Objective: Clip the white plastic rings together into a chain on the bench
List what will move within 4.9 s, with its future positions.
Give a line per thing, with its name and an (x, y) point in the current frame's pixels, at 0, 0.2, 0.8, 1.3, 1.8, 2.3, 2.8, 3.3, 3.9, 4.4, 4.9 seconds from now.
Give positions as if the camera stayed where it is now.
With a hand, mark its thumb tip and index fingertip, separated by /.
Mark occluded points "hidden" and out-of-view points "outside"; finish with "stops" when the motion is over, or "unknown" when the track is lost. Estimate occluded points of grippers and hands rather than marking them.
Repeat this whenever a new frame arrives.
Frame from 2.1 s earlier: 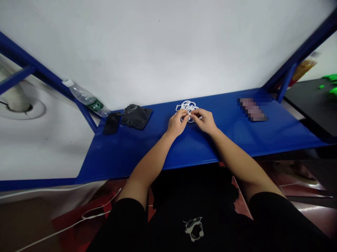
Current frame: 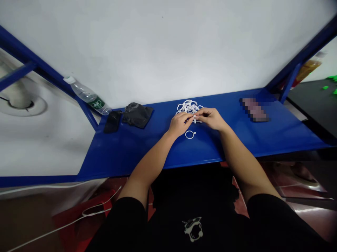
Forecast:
white plastic ring: (195, 119) (195, 120) (194, 117) (195, 132) (195, 141) stops
white plastic ring: hidden hidden hidden (204, 113) (202, 114) (192, 120) (194, 120) (194, 129) (198, 134) stops
white plastic ring: hidden hidden hidden hidden hidden hidden hidden hidden hidden (201, 113) (195, 118)
left hand: (193, 117)/(194, 117) (193, 117)/(194, 118) (196, 120)/(194, 113) (196, 137)/(196, 131) (198, 132)/(193, 129) (192, 116)/(193, 116) (192, 117)/(192, 119) (190, 119)/(191, 121) (197, 129)/(197, 129) (194, 125)/(194, 123) (191, 116)/(192, 117)
right hand: (194, 118)/(194, 117) (193, 118)/(194, 118) (195, 116)/(195, 116) (206, 113)/(203, 110) (203, 113)/(201, 112) (192, 118)/(194, 118) (192, 118)/(194, 118) (194, 121)/(194, 121) (202, 118)/(196, 115) (202, 113)/(198, 110) (192, 116)/(192, 117)

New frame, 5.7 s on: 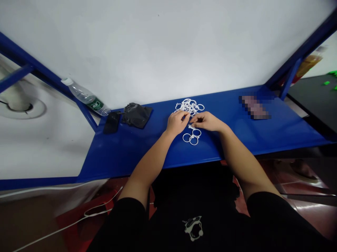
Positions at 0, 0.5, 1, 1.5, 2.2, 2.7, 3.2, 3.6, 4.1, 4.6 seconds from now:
white plastic ring: (192, 125) (190, 132) stops
white plastic ring: hidden (196, 116) (193, 118) (193, 121) (197, 130) stops
white plastic ring: hidden hidden hidden hidden (200, 107) (200, 109) (192, 113) (192, 117) stops
left hand: (189, 115)/(189, 117) (194, 125)/(195, 126) (191, 119)/(192, 120) (190, 118)/(191, 120) (195, 126)/(195, 128) (195, 123)/(196, 122) (189, 115)/(190, 115) stops
right hand: (191, 124)/(191, 123) (202, 119)/(195, 118) (193, 117)/(192, 118) (192, 118)/(194, 119) (201, 110)/(199, 108) (201, 111)/(198, 106) (191, 117)/(190, 113) (190, 118)/(188, 112) (191, 116)/(192, 115) (192, 115)/(194, 116)

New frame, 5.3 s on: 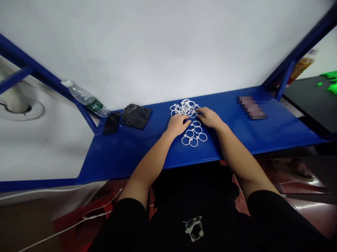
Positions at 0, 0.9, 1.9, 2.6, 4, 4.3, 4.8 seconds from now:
white plastic ring: hidden (193, 112) (189, 118) (190, 125) stops
right hand: (199, 116)/(195, 111) (196, 113)/(191, 106) (189, 116)/(193, 118) (197, 118)/(192, 117) (190, 115)/(191, 118) (193, 115)/(190, 116) (192, 118)/(191, 119)

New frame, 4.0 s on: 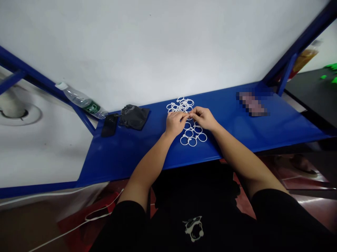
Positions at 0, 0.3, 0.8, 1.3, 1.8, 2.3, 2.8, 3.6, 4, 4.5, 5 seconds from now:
white plastic ring: (189, 115) (189, 117) (190, 115) (188, 114) (190, 114) (193, 126) (192, 127) (191, 129) stops
white plastic ring: hidden hidden hidden hidden hidden hidden hidden (195, 110) (188, 113) (189, 117) (192, 124)
left hand: (187, 115)/(187, 117) (189, 117)/(188, 118) (185, 114)/(186, 113) (187, 114)/(189, 113) (188, 114)/(190, 114) (193, 124)/(193, 123) (195, 127)/(194, 126) (197, 130)/(199, 125) (188, 117)/(189, 114) (187, 117)/(188, 121) (180, 117)/(179, 113)
right hand: (188, 114)/(189, 116) (192, 114)/(189, 114) (190, 117)/(190, 117) (188, 115)/(187, 112) (189, 114)/(187, 112) (193, 114)/(190, 113) (192, 114)/(191, 110) (194, 112)/(194, 112) (189, 113)/(188, 110) (188, 116)/(188, 118) (190, 120)/(189, 123)

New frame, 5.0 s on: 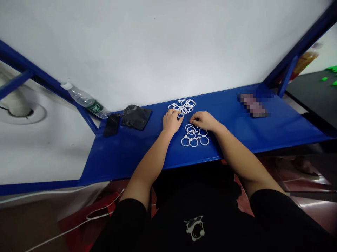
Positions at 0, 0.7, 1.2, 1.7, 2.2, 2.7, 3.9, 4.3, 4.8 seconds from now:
white plastic ring: (180, 114) (179, 115) (190, 115) (190, 119) (194, 121) hidden hidden hidden hidden
left hand: (182, 117)/(181, 114) (181, 115)/(179, 117) (190, 119)/(190, 117) (188, 115)/(191, 116) (183, 116)/(184, 112) (181, 116)/(181, 112) (183, 116)/(184, 115) (184, 115)/(184, 114) (187, 115)/(188, 113)
right hand: (191, 121)/(191, 123) (191, 119)/(190, 121) (191, 113)/(189, 113) (190, 115)/(192, 118) (193, 113)/(192, 113) (188, 122)/(189, 122) (189, 119)/(188, 118) (189, 118)/(188, 114) (193, 111)/(194, 113)

